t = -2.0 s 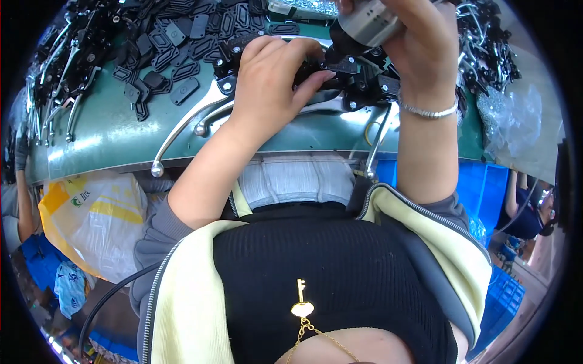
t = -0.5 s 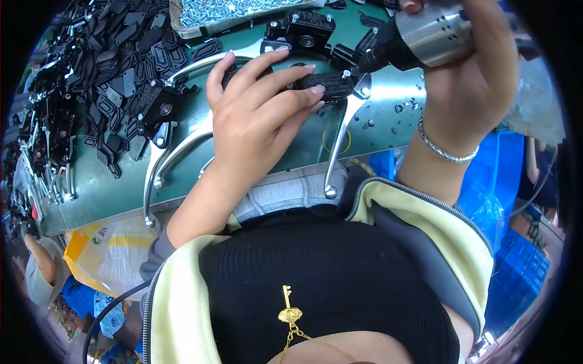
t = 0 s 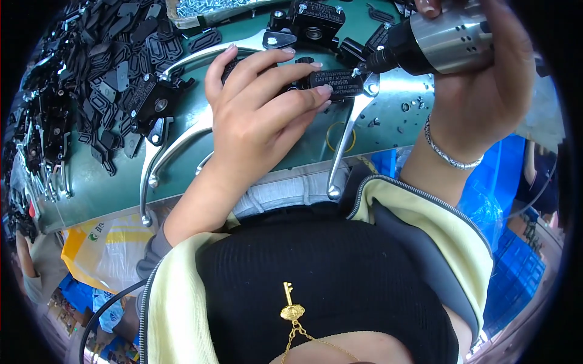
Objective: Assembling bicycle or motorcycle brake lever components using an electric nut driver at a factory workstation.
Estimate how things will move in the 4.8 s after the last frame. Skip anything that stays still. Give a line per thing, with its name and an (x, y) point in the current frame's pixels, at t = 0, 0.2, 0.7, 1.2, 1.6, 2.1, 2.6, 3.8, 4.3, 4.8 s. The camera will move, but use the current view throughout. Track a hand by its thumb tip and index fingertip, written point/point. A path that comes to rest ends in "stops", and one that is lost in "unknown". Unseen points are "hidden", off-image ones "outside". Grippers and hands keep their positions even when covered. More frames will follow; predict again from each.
silver and black electric nut driver: (446, 44) (448, 43) (444, 40) (437, 36) (441, 35) (435, 40) (443, 45) (409, 58) (397, 47) (404, 37)
black brake assembly with silver lever: (335, 86) (335, 85) (335, 86) (332, 84) (339, 85) (342, 86) (340, 86) (318, 90) (319, 85) (315, 85)
left hand: (309, 105)/(314, 95) (311, 105)/(315, 96) (310, 104)/(313, 96) (306, 104)/(309, 95) (318, 105)/(322, 100) (317, 104)/(320, 94) (319, 102)/(318, 92) (320, 99)/(315, 79) (326, 100)/(322, 66) (322, 100)/(314, 64)

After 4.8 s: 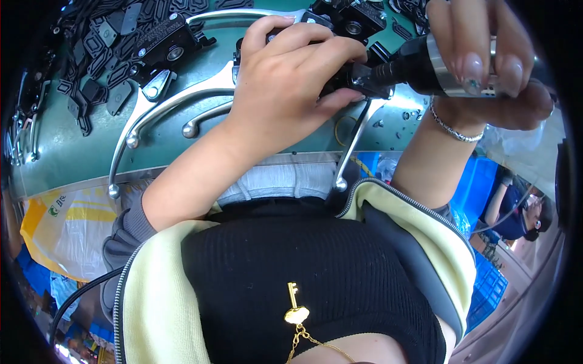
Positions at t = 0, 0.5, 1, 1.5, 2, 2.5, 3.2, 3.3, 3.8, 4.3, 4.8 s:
silver and black electric nut driver: (452, 66) (457, 83) (487, 45) (500, 25) (480, 15) (472, 13) (472, 19) (474, 19) (474, 16) (471, 27) (457, 26)
black brake assembly with silver lever: (351, 78) (355, 83) (353, 78) (369, 92) stops
black brake assembly with silver lever: (356, 20) (356, 20) (356, 20) (356, 20) (358, 28) (358, 30) (362, 35) (363, 34) (363, 30) (360, 30) (355, 29)
left hand: (346, 94)/(357, 59) (354, 99)/(360, 67) (352, 95)/(361, 62) (352, 64)/(363, 36) (343, 21)/(350, 10) (337, 24)/(342, 13) (344, 33)/(352, 16) (344, 31)/(351, 14) (344, 30)/(342, 18) stops

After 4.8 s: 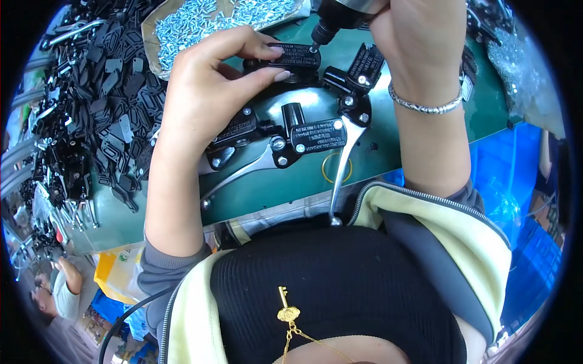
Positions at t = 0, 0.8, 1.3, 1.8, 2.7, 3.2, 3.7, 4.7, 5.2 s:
silver and black electric nut driver: (353, 7) outside outside outside hidden hidden outside hidden hidden
black brake assembly with silver lever: (294, 60) (297, 57) (283, 63) (290, 63) (287, 66) (285, 63) (280, 75) stops
black brake assembly with silver lever: (359, 76) (359, 76) (359, 76) (359, 76) (359, 76) (359, 76) (359, 76) (376, 121) (394, 134)
left hand: (279, 72)/(270, 55) (278, 73)/(265, 55) (281, 77)/(270, 53) (282, 75)/(274, 52) (284, 77)/(272, 49) (281, 75)/(267, 54) (298, 86)/(293, 53) (363, 130)/(389, 97) (371, 137)/(378, 129)

